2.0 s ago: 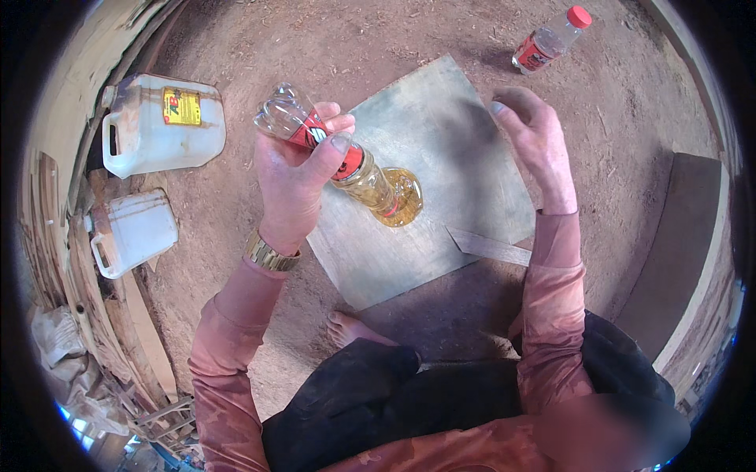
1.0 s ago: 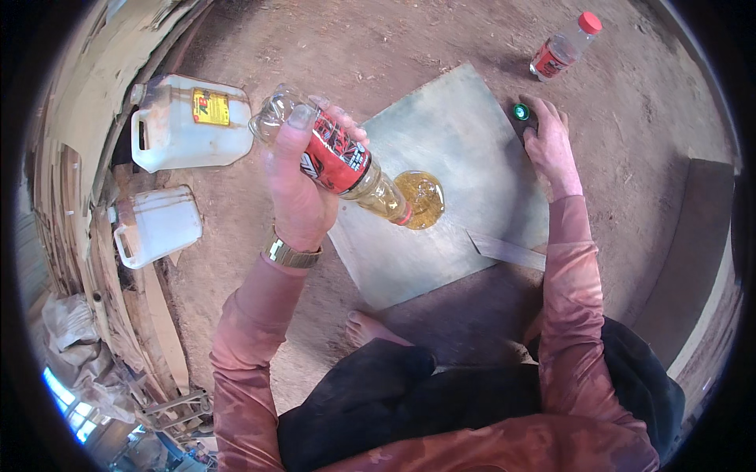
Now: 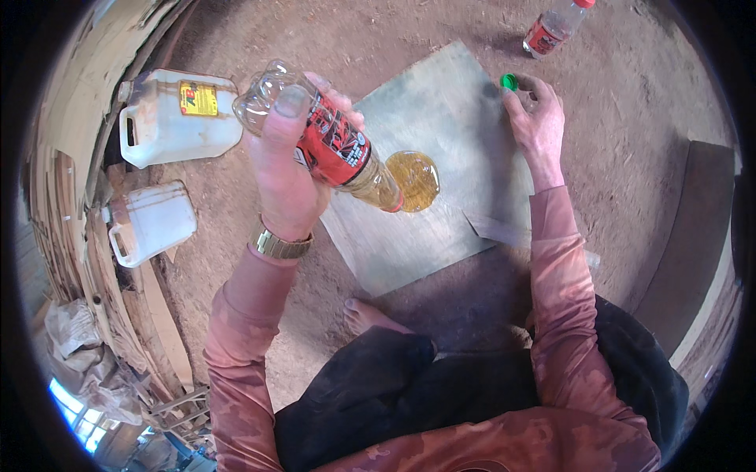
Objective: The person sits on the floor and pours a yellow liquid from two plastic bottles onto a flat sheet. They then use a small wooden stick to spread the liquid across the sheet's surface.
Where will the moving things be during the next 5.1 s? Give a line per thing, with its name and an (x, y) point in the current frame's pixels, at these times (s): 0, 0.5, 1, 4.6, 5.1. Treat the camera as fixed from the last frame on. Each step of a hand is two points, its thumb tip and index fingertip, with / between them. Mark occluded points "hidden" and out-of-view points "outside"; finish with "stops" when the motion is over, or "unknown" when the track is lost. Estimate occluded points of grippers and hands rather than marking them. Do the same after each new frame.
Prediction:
green bottle cap: (509, 83) (495, 75) (487, 79) (386, 142) (376, 145)
left hand: (266, 104)/(313, 80) (292, 89)/(324, 71) (300, 89)/(315, 65) unknown
right hand: (506, 92)/(516, 79) (492, 87)/(502, 70) (485, 90)/(496, 73) (383, 154)/(399, 145) (375, 160)/(392, 148)

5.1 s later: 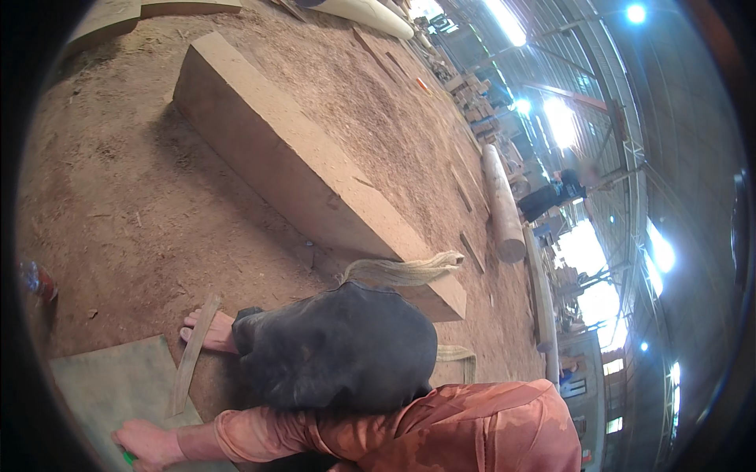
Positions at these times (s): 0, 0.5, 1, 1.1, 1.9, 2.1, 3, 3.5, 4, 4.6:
green bottle cap: (129, 457) (134, 461) (131, 445) (125, 440) (99, 396) (100, 396) (99, 400) (99, 403) (105, 411) (99, 393)
right hand: (140, 462)/(129, 446) (146, 463)/(142, 452) (139, 457)/(129, 437) (133, 450)/(124, 430) (104, 411)/(103, 392) (104, 411)/(104, 391) (104, 416)/(103, 398) (105, 420)/(103, 401) (108, 421)/(105, 402) (104, 406)/(101, 389)

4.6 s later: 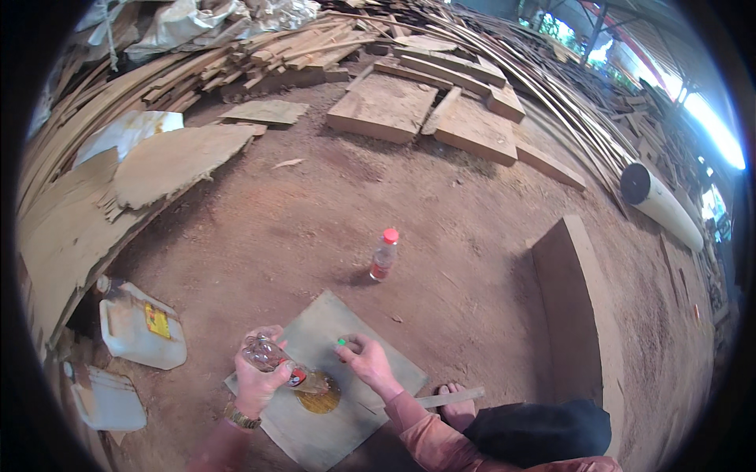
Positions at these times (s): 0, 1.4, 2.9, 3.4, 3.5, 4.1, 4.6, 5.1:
red-labelled plastic bottle of yellow liquid: (289, 371) (267, 373) (262, 366) (258, 362) (255, 361) (254, 365) (267, 368) (247, 370)
green bottle cap: (341, 342) (333, 342) (337, 342) (334, 345) (330, 351) (336, 352) (332, 352) (326, 369)
left hand: (290, 365)/(266, 329) (261, 355)/(253, 333) (270, 351)/(255, 336) (273, 347)/(254, 329) (267, 350)/(251, 333) (264, 353)/(248, 336) (274, 354)/(260, 337) (242, 349)/(233, 335)
right hand: (336, 348)/(342, 342) (326, 347)/(334, 344) (330, 347)/(336, 342) (331, 352)/(333, 339) (331, 359)/(330, 344) (336, 364)/(337, 345) (329, 363)/(332, 346) (329, 378)/(328, 361)

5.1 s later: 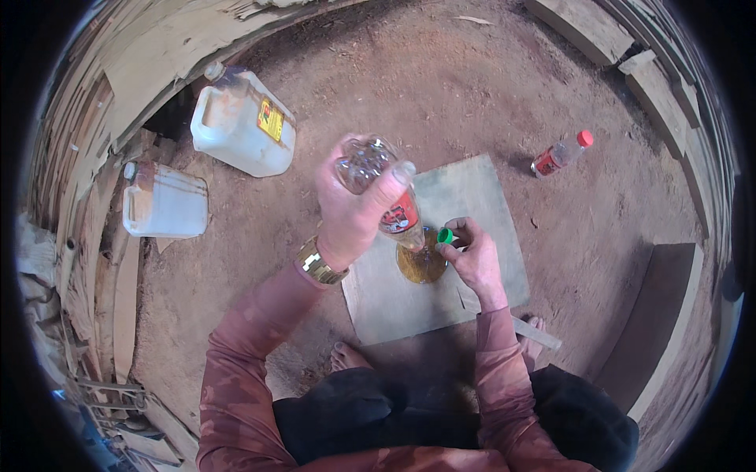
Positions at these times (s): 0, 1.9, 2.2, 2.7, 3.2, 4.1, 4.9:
red-labelled plastic bottle of yellow liquid: (389, 198) (377, 187) (340, 182) (277, 200) (245, 207) (198, 196) (198, 201)
green bottle cap: (445, 236) (436, 246) (437, 249) (413, 254) (389, 241) (235, 196) (237, 196)
left hand: (400, 170)/(387, 150) (326, 123)/(351, 130) (320, 122)/(342, 122) (253, 139)/(291, 142) (231, 161)/(266, 159) (196, 182)/(190, 189) (213, 192)/(208, 198)
right hand: (443, 247)/(451, 228) (420, 253)/(437, 234) (417, 256)/(435, 237) (414, 233)/(400, 245) (386, 229)/(369, 248) (359, 235)/(362, 238) (384, 232)/(386, 232)

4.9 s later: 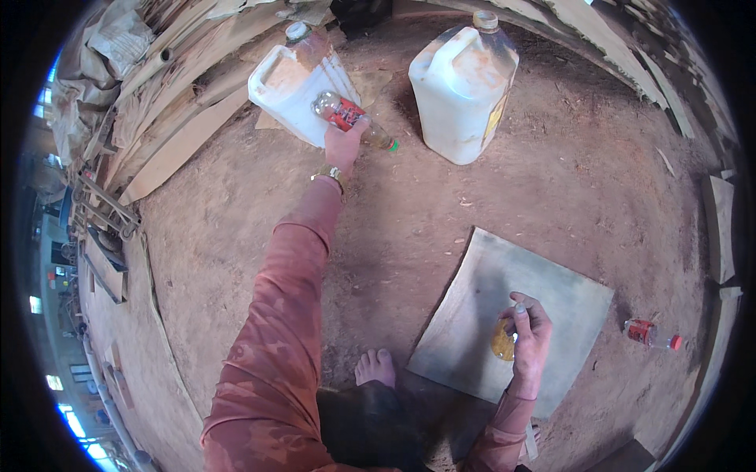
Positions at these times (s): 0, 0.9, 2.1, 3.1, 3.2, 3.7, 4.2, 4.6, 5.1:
red-labelled plastic bottle of clear liquid: (648, 334) (648, 334) (634, 328) (477, 366) (476, 362) (507, 368) (488, 361) (462, 347) (458, 346)
red bottle cap: (676, 342) (676, 342) (658, 335) (546, 385) (548, 381) (587, 388) (607, 386) (580, 386) (576, 380)
left hand: (368, 120)/(355, 120) (366, 166)/(347, 159) (583, 341)/(605, 294) (458, 399)/(458, 366) (456, 389)/(461, 355) (487, 390)/(501, 365) (473, 384)/(481, 358) (453, 376)/(440, 351) (452, 378)/(439, 352)
right hand: (519, 302)/(512, 297) (478, 309)/(487, 289) (652, 325)/(658, 332) (545, 378)/(525, 386) (540, 373)/(524, 385) (569, 395)/(579, 384) (592, 395)/(607, 370) (570, 390)/(573, 377) (565, 384)/(569, 376)

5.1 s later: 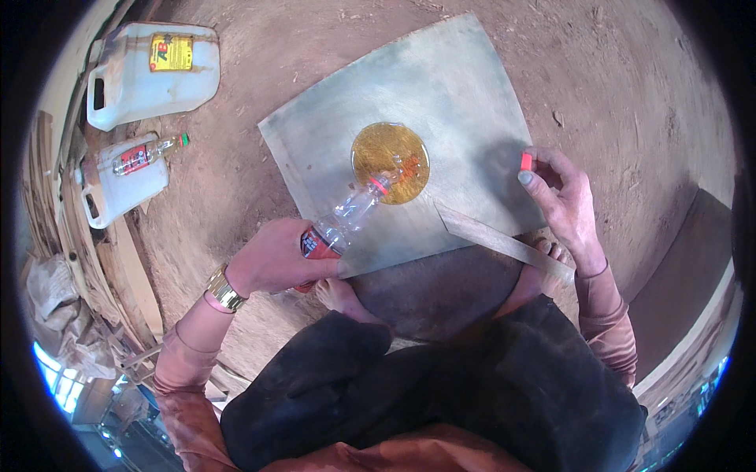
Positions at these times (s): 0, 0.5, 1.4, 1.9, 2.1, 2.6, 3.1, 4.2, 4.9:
red-labelled plastic bottle of clear liquid: (337, 229) (336, 232) (333, 232) (333, 232) (331, 233) (329, 233) (348, 240) (384, 262) (384, 261)
red bottle cap: (527, 163) (523, 160) (515, 154) (514, 153) (511, 153) (496, 158) (422, 234) (444, 255) (453, 264)
left hand: (339, 272)/(320, 250) (337, 273)/(319, 252) (334, 266)/(318, 249) (334, 261)/(316, 248) (332, 260)/(319, 248) (329, 260)/(319, 248) (337, 259)/(339, 230) (361, 277)/(363, 246) (354, 276)/(352, 237)
right hand: (522, 176)/(528, 158) (519, 174)/(524, 153) (509, 167)/(518, 146) (507, 165)/(514, 144) (505, 166)/(512, 145) (491, 178)/(495, 148) (429, 254)/(425, 216) (448, 253)/(460, 245) (447, 267)/(462, 279)

